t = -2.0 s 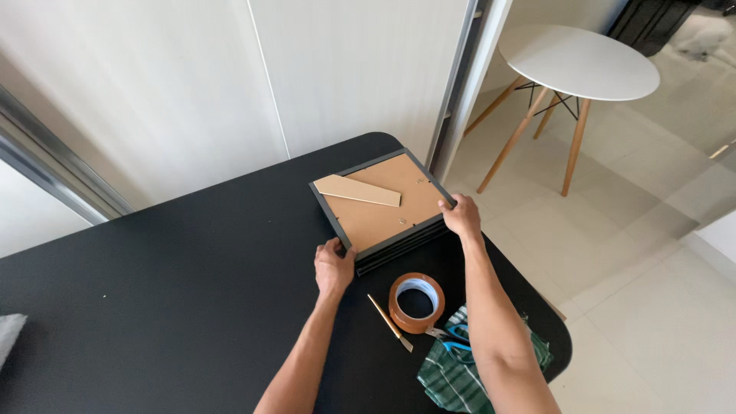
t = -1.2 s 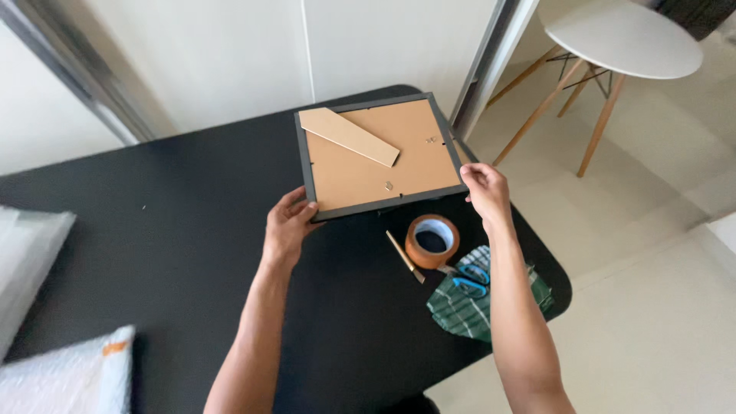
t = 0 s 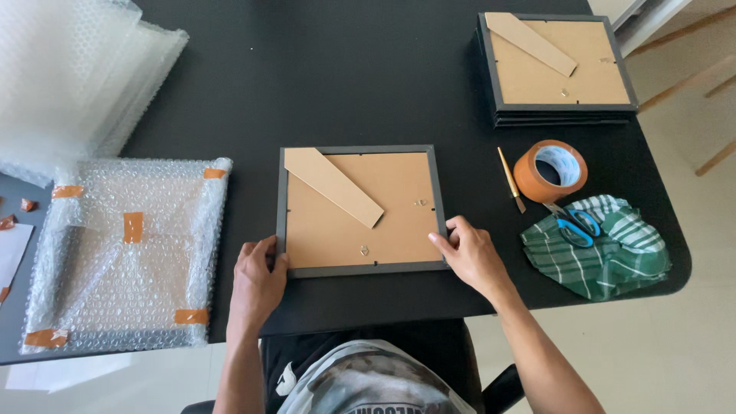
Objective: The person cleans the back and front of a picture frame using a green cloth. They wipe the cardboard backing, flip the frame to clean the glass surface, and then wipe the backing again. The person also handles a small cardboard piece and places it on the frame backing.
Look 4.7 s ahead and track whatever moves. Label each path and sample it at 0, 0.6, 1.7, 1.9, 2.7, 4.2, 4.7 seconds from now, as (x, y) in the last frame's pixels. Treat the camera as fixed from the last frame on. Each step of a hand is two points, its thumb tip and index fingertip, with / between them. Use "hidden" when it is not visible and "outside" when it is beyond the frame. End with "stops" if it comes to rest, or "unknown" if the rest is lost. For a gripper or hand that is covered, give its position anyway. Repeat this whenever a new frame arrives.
left hand: (282, 256)/(273, 240) (290, 253)/(278, 248) (352, 198)/(345, 181) (320, 187)/(321, 176) (324, 189)/(284, 163) (330, 191)/(330, 189) (334, 187)/(333, 182)
right hand: (435, 237)/(446, 229) (438, 233)/(448, 231) (443, 236)/(447, 221) (441, 235)/(446, 222) (437, 236)/(444, 226) (556, 228)/(567, 217) (550, 265)/(603, 219)

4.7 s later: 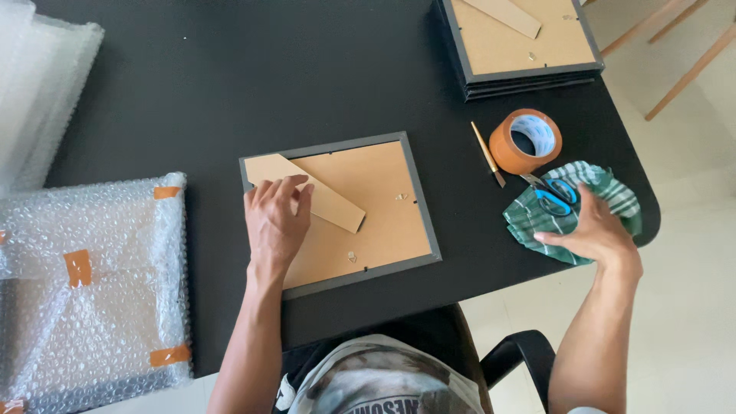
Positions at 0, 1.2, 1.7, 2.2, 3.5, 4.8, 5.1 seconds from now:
green plaid cloth: (572, 210) (589, 279) (528, 214) (352, 185) (291, 130) (350, 117) (412, 105)
left hand: (309, 187)/(307, 181) (351, 142)/(346, 144) (281, 188)/(231, 169) (283, 183)/(237, 162) (262, 195)/(234, 158) (260, 195)/(260, 164) (261, 195)/(260, 163)
right hand: (538, 236)/(583, 183) (600, 259)/(583, 256) (563, 197)/(560, 186) (335, 224)/(309, 205) (304, 160)/(278, 138) (361, 133)/(351, 112) (409, 110)/(406, 99)

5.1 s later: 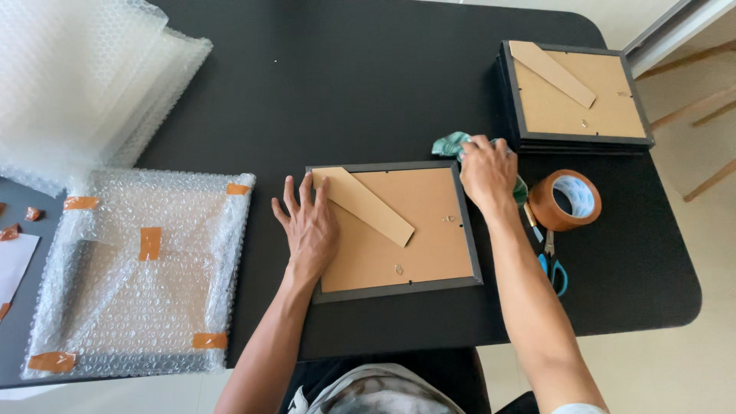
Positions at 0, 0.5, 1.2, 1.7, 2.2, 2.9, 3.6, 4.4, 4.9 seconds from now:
green plaid cloth: (469, 154) (468, 193) (481, 263) (465, 277) (488, 280) (444, 304) (396, 223) (356, 264) (357, 192)
left hand: (321, 213)/(326, 183) (322, 213)/(326, 182) (323, 214)/(327, 185) (324, 214)/(328, 185) (325, 213)/(329, 185) (382, 300)/(376, 266) (345, 307)/(327, 284) (321, 310)/(285, 272) (332, 307)/(310, 274)
right hand: (466, 158)/(463, 147) (470, 203)/(452, 190) (503, 273)/(479, 256) (447, 292)/(430, 269) (474, 297)/(459, 274) (444, 321)/(417, 304) (382, 231)/(363, 215) (328, 285)/(307, 269) (333, 202)/(320, 185)

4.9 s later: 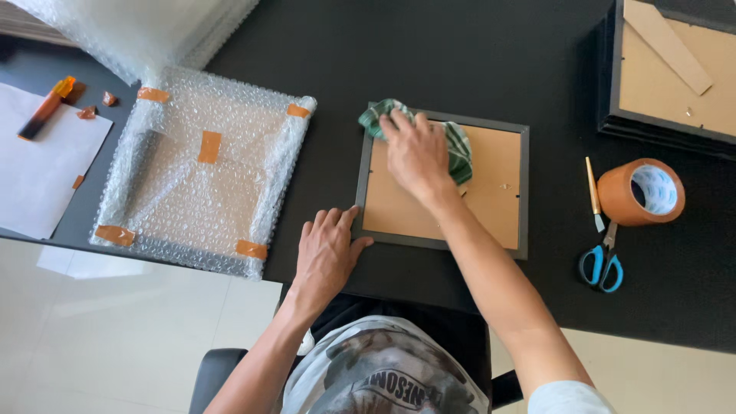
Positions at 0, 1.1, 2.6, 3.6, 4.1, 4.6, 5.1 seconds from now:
black picture frame with cardboard backing: (443, 184) (443, 184) (468, 177) (456, 208) (464, 207) stops
green plaid cloth: (420, 136) (496, 208) (597, 249) (423, 126) (519, 139) (521, 217) (452, 173)
left hand: (372, 245)/(356, 209) (403, 244)/(384, 195) (366, 186)/(385, 173) (381, 231)/(383, 229) (385, 233)/(385, 230) (390, 233)/(388, 231) (377, 228)/(381, 227)
right hand: (394, 142)/(383, 122) (500, 223)/(481, 212) (561, 229)/(563, 204) (413, 139)/(404, 124) (507, 150)/(504, 138) (489, 232)/(491, 215) (457, 185)/(448, 170)

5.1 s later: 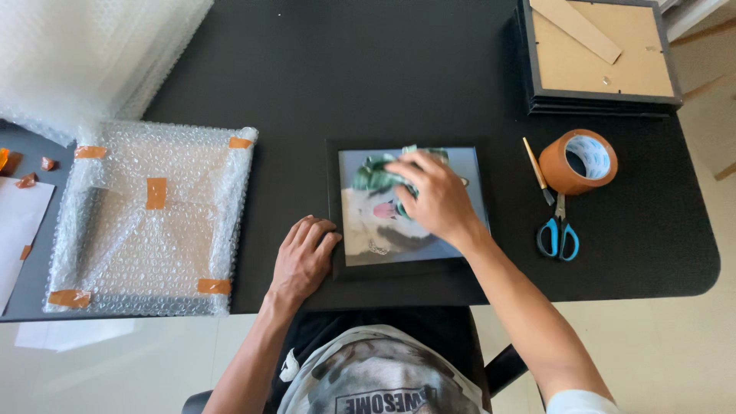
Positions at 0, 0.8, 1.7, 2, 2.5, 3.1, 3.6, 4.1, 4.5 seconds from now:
black picture frame with cardboard backing: (411, 206) (411, 206) (411, 206) (411, 206) (434, 176) (472, 112) (419, 141) (395, 187) (394, 203)
green plaid cloth: (391, 175) (394, 222) (517, 212) (533, 220) (628, 184) (633, 204) stops
left hand: (331, 241)/(337, 239) (333, 240)/(329, 243) (330, 238)/(344, 233) (332, 232)/(344, 229) (357, 183)/(373, 184) (391, 89)/(378, 68) (309, 91)/(324, 104) (321, 135)/(316, 135) (331, 154)/(307, 148)
right hand: (401, 186)/(389, 173) (374, 256)/(359, 250) (498, 228)/(487, 218) (546, 227)/(536, 209) (616, 192)/(625, 174) (541, 153)/(553, 136) (512, 119)/(515, 112) (471, 154)/(477, 148) (471, 179)/(480, 174)

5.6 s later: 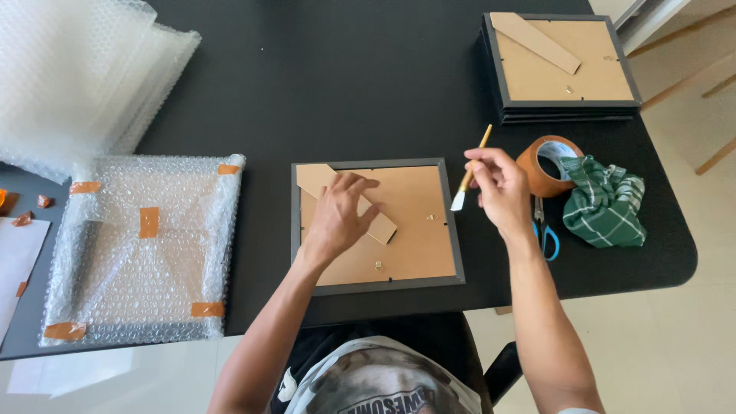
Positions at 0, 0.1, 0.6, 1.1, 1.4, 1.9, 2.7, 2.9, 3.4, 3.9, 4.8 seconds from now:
craft knife with wooden handle: (471, 168) (454, 168) (409, 183) (395, 197) (404, 189) (385, 175) stops
left hand: (379, 211)/(378, 187) (398, 229)/(398, 194) (382, 191)/(380, 190) (376, 194)/(373, 196) (338, 168)/(332, 179) (351, 196)/(347, 188) (353, 193)/(354, 183) stops
right hand: (475, 165)/(465, 155) (459, 165)/(451, 153) (422, 183)/(419, 165) (393, 199)/(388, 197) (407, 196)/(405, 192) (390, 178)/(394, 173) (391, 180)/(395, 176) (391, 181)/(395, 175) (391, 179)/(394, 174) (389, 178)/(394, 173) (385, 176)/(395, 170)

